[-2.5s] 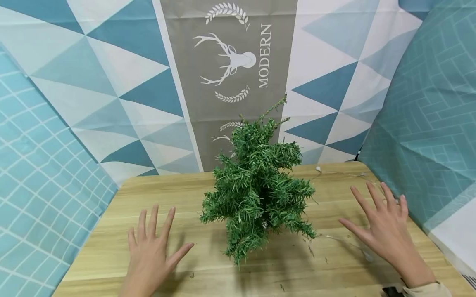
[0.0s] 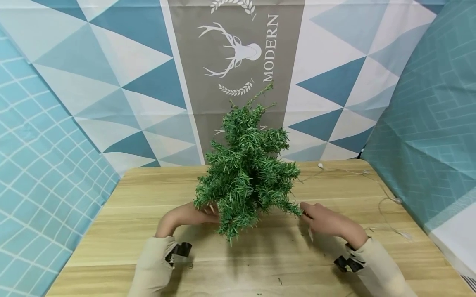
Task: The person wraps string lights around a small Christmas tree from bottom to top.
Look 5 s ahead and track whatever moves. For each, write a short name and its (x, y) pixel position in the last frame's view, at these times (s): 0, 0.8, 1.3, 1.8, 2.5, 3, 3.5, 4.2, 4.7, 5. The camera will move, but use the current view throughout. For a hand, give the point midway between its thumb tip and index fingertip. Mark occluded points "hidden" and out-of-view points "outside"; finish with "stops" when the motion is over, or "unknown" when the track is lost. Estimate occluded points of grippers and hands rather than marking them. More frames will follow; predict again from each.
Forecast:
string lights with clear ornaments: (376, 202) (365, 207) (360, 210) (350, 222) (321, 225) (328, 208) (330, 207) (331, 180) (331, 197) (332, 189)
left hand: (210, 219) (210, 251) (294, 266) (293, 250) (265, 235) (258, 216) (249, 204) (244, 199) (237, 193) (230, 191)
right hand: (297, 219) (314, 225) (314, 238) (300, 252) (326, 233) (332, 212) (336, 204) (334, 166) (336, 199) (343, 183)

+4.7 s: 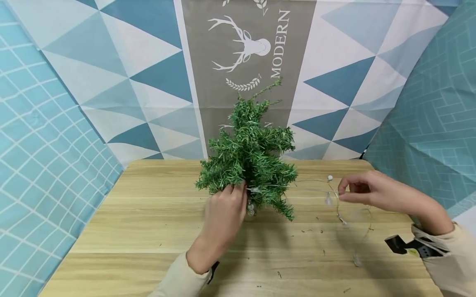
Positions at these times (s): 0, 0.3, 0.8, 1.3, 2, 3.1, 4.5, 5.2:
string lights with clear ornaments: (334, 195) (335, 187) (336, 172) (323, 160) (313, 140) (278, 107) (260, 97) (224, 111)
left hand: (241, 187) (234, 185) (220, 209) (174, 210) (163, 186) (197, 79) (210, 79) (205, 110)
right hand: (339, 197) (346, 182) (348, 159) (334, 135) (315, 109) (264, 83) (277, 109) (283, 129)

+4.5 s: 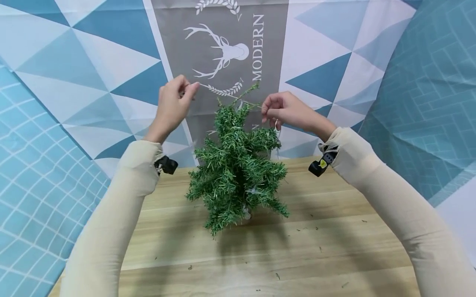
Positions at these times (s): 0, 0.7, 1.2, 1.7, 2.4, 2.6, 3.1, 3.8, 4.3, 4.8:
string lights with clear ornaments: (242, 101) (208, 118) (205, 133) (187, 154) (182, 192) (182, 196) (181, 209) (187, 229) (189, 244) (208, 268)
left hand: (190, 88) (189, 119) (189, 133) (174, 152) (170, 180) (170, 186) (182, 199) (195, 212) (190, 230) (188, 231)
right hand: (260, 112) (269, 131) (271, 154) (266, 160) (283, 175) (285, 194) (239, 259) (174, 270) (178, 277) (194, 269)

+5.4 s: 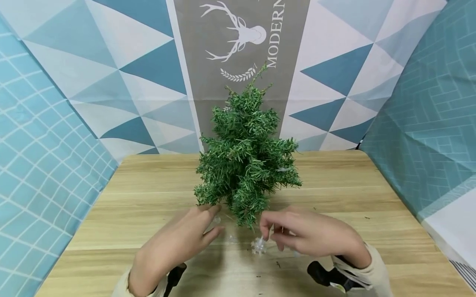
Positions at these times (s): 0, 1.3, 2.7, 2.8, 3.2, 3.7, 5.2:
string lights with clear ornaments: (257, 243) (279, 212) (310, 170) (310, 171) (319, 163) (312, 131) (281, 122)
left hand: (218, 222) (227, 209) (235, 193) (235, 193) (237, 193) (235, 194) (194, 177)
right hand: (264, 242) (282, 194) (341, 153) (344, 154) (348, 140) (332, 99) (275, 90)

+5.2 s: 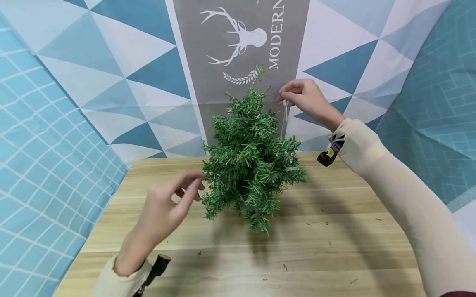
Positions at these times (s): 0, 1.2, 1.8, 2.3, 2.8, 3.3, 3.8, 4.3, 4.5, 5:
string lights with clear ornaments: (285, 124) (242, 92) (229, 106) (228, 113) (222, 117) (210, 139) (205, 155) (213, 169) (219, 179) (239, 202)
left hand: (197, 181) (224, 96) (213, 105) (209, 118) (192, 123) (182, 137) (194, 155) (207, 167) (212, 174) (233, 191)
right hand: (277, 91) (240, 72) (261, 104) (272, 115) (276, 127) (270, 123) (283, 115) (256, 164) (241, 179) (228, 205)

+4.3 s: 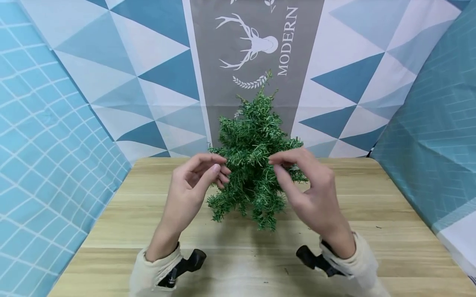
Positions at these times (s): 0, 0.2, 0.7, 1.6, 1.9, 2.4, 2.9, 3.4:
string lights with clear ornaments: (224, 167) (231, 178) (252, 199) (264, 203) (283, 169) (282, 108) (258, 91) (247, 87)
left hand: (218, 166) (224, 172) (246, 189) (249, 184) (243, 174) (237, 173) (224, 150) (232, 116)
right hand: (269, 164) (254, 178) (242, 202) (259, 207) (276, 169) (281, 100) (253, 77) (242, 84)

